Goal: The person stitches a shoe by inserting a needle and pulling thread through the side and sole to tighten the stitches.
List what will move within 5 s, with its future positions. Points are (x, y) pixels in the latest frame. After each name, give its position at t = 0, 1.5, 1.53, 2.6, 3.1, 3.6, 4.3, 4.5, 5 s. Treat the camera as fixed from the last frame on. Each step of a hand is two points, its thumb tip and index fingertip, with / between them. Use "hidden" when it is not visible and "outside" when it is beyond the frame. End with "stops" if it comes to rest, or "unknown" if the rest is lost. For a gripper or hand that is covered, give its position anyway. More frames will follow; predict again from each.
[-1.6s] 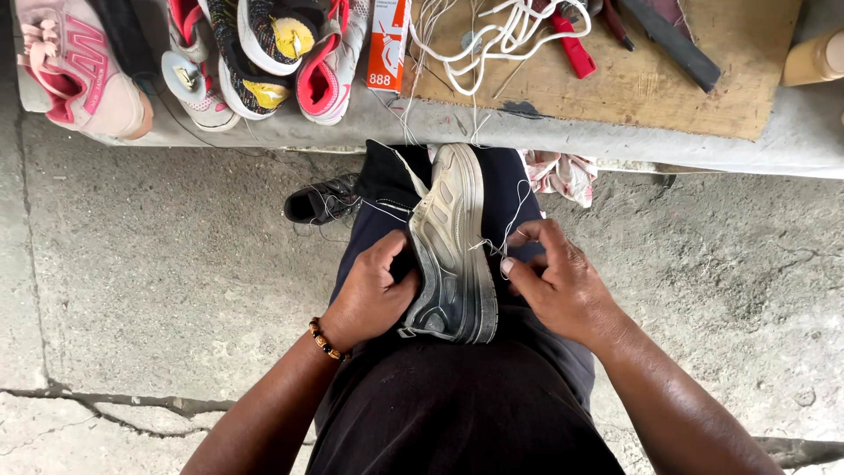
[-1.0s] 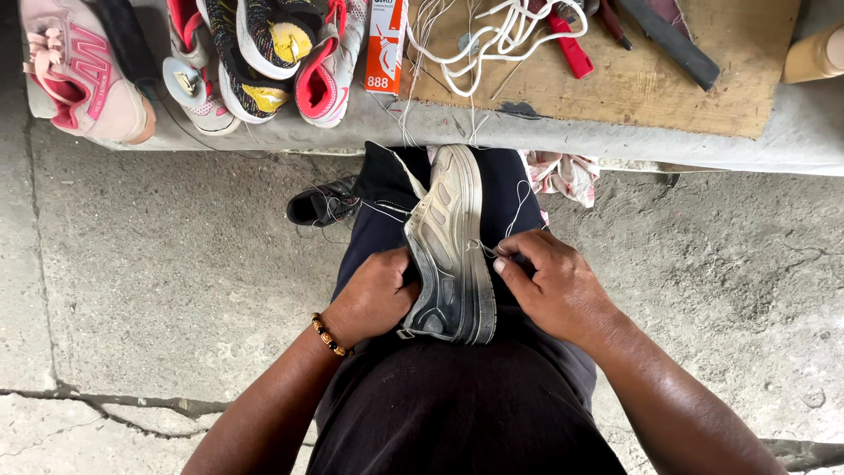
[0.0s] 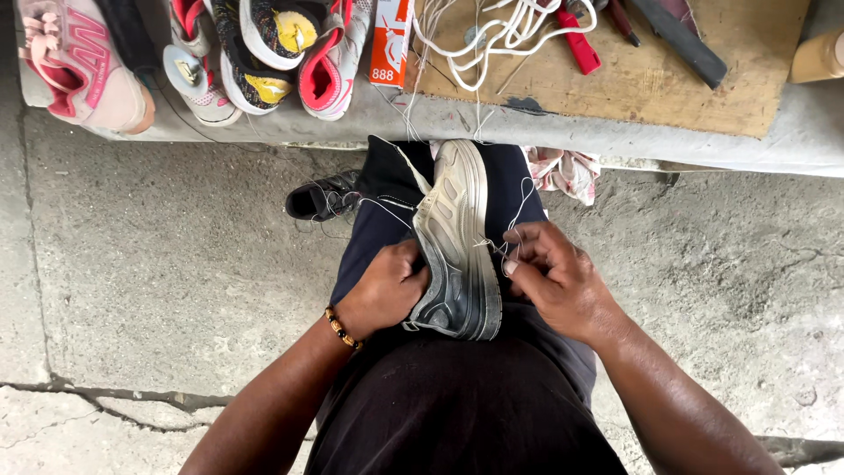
stitching awl: (510, 259) (552, 273) (552, 275) (559, 281) (564, 294) (559, 300) (543, 239) (541, 236) (515, 267)
white stitching thread: (512, 226) (511, 246) (511, 246) (510, 243) (511, 248) (524, 269) (510, 241) (509, 228) (514, 227)
left hand: (431, 267)/(432, 267) (404, 238)/(402, 221) (403, 239)/(401, 227) (510, 291)/(487, 285) (521, 277)/(531, 214) (508, 265)/(510, 259) (451, 208)/(419, 124) (379, 223)/(363, 204) (441, 268)/(434, 251)
right hand: (509, 267)/(508, 237) (528, 289)/(530, 242) (524, 288)/(528, 246) (521, 298)/(506, 280) (536, 316)/(508, 281) (538, 323)/(505, 260) (542, 249)/(537, 232) (543, 249)/(518, 237) (528, 273)/(506, 247)

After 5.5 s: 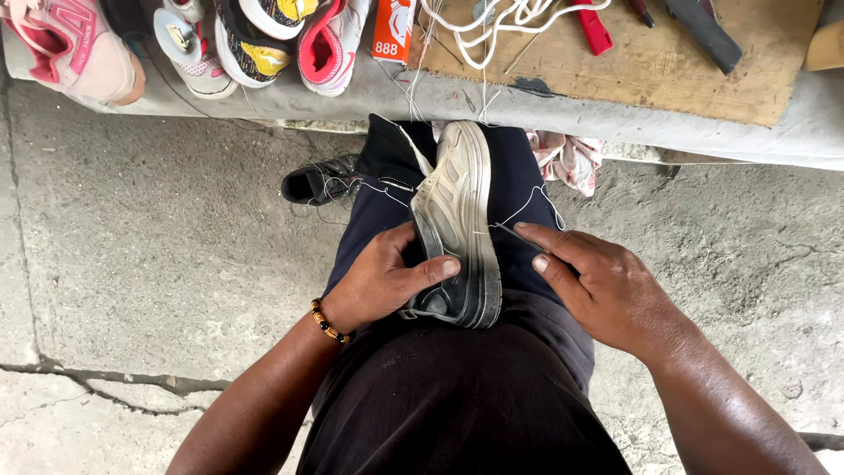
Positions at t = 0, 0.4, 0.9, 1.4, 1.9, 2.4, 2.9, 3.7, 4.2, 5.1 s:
stitching awl: (527, 241) (517, 252) (512, 250) (510, 247) (508, 239) (508, 239) (508, 244) (824, 209) (503, 232) (514, 233)
white stitching thread: (520, 211) (520, 211) (520, 211) (520, 211) (519, 209) (515, 210) (518, 208) (588, 190) (519, 202) (514, 200)
right hand: (536, 253)/(512, 223) (535, 260)/(509, 237) (525, 257)/(502, 238) (524, 254)/(500, 234) (519, 247)/(501, 227) (515, 244)/(495, 228) (519, 248)/(501, 236) outside (496, 240)/(495, 222) (525, 242)/(517, 234)

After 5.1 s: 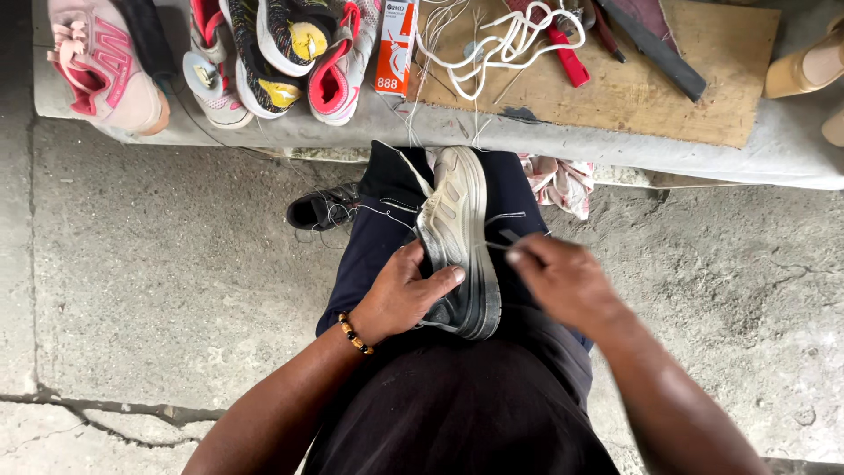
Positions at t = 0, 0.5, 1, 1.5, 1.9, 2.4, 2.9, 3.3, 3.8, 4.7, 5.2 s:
stitching awl: (509, 248) (494, 257) (501, 249) (546, 246) (508, 270) (501, 271) (481, 262) (463, 258) (469, 255) (480, 258) (483, 255)
white stitching thread: (508, 216) (528, 230) (486, 256) (512, 224) (511, 224) (511, 224) (511, 224) (511, 224) (511, 224) (513, 221) (410, 269)
left hand: (458, 270)/(460, 257) (456, 263)/(448, 259) (408, 246)/(377, 267) (433, 243)/(422, 250) (446, 274)/(450, 261) (450, 277)/(453, 265) (450, 279)/(452, 276) (449, 280)/(453, 277) (440, 269)/(442, 266) (434, 272)/(445, 264) (387, 270)/(394, 282)
right hand: (520, 256)/(512, 249) (484, 260)/(488, 239) (466, 280)/(505, 280) (525, 248)/(521, 238) (514, 275)/(494, 247) (515, 278)/(490, 255) (525, 269)/(492, 260) (505, 259)/(478, 256) (504, 254)/(480, 247) (479, 258)/(486, 255) (483, 253)/(485, 251)

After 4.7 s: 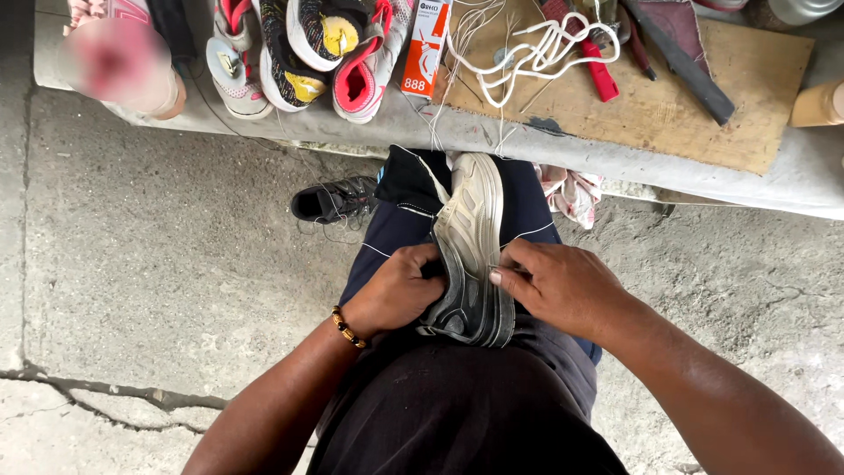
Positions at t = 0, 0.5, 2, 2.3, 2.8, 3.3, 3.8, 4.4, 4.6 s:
stitching awl: (498, 269) (501, 266) (540, 278) (515, 276) (513, 275) (518, 279) (517, 281) (532, 255) (620, 289)
white stitching thread: (530, 232) (429, 277) (509, 271) (495, 268) (496, 270) (525, 232) stops
left hand: (449, 279)/(460, 271) (410, 278)/(415, 290) (448, 276)/(450, 276) (389, 250)/(378, 265) (406, 270)/(414, 259) (452, 283)/(460, 259) (455, 282)/(450, 266) (440, 279)/(439, 277) (437, 273)/(429, 288)
right hand: (498, 269)/(503, 266) (503, 264)/(503, 262) (554, 279)/(537, 308) (524, 278)/(514, 300) (522, 276)/(506, 266) (532, 280)/(518, 270) (524, 284)/(514, 275) (540, 268)/(527, 267) (613, 268)/(592, 269)

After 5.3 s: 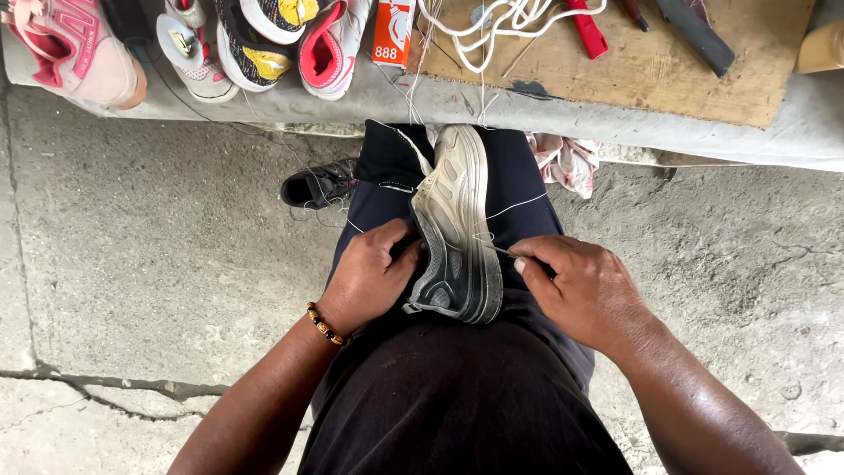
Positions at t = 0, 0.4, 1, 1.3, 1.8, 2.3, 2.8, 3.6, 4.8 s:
stitching awl: (512, 255) (504, 243) (504, 246) (610, 266) (612, 268) (614, 269) (615, 255) (617, 240) (493, 225)
white stitching thread: (489, 240) (491, 237) (501, 231) (538, 224) (568, 200) (588, 195) (568, 177) (577, 168) (478, 222)
left hand: (419, 247)/(418, 247) (432, 252)/(426, 250) (408, 243)/(409, 236) (469, 239)/(470, 213) (557, 199)/(557, 201) (514, 234)/(516, 196) (570, 207)/(588, 182) (545, 235)/(549, 227) (394, 249)/(370, 267)
right hand: (519, 258)/(514, 249) (514, 246)/(506, 238) (516, 243)/(498, 238) (618, 252)/(582, 237) (528, 231)/(545, 246) (615, 248)/(583, 239) (549, 233)/(559, 240) (627, 193)/(616, 152) (501, 236)/(492, 203)

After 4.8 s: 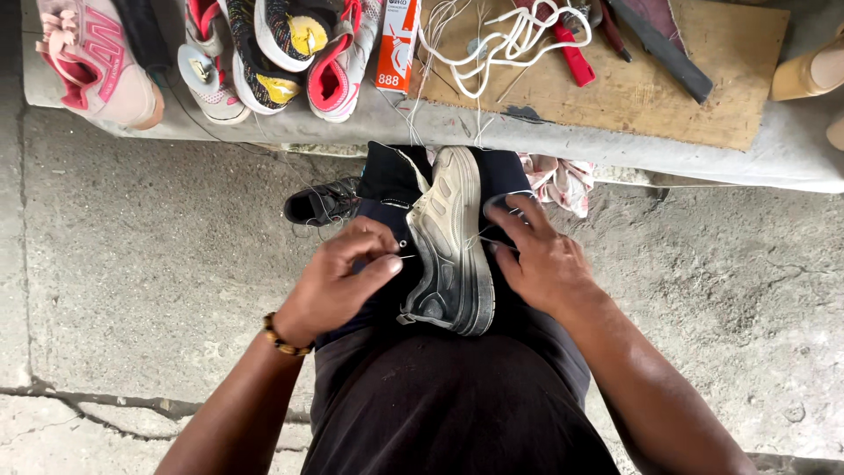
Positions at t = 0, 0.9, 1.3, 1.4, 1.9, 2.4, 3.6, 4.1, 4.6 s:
stitching awl: (493, 241) (503, 257) (557, 273) (576, 254) (540, 262) (513, 299) (484, 282) (467, 276) (483, 274)
white stitching thread: (479, 237) (486, 257) (502, 243) (507, 226) (516, 239) stops
left hand: (398, 263)/(376, 280) (375, 229)/(354, 243) (359, 216)/(355, 223) (375, 226)/(358, 221) (460, 302)/(462, 284) (456, 300)/(460, 285) (455, 301)/(459, 295) (452, 297)/(455, 287) (425, 277)/(429, 272)
right hand: (500, 252)/(492, 221) (466, 278)/(503, 280) (525, 237)/(529, 230) (553, 219)/(552, 222) (553, 284)/(525, 264) (521, 306)/(497, 273) (531, 299)/(493, 284) (504, 289)/(481, 280) (520, 279)/(492, 271)

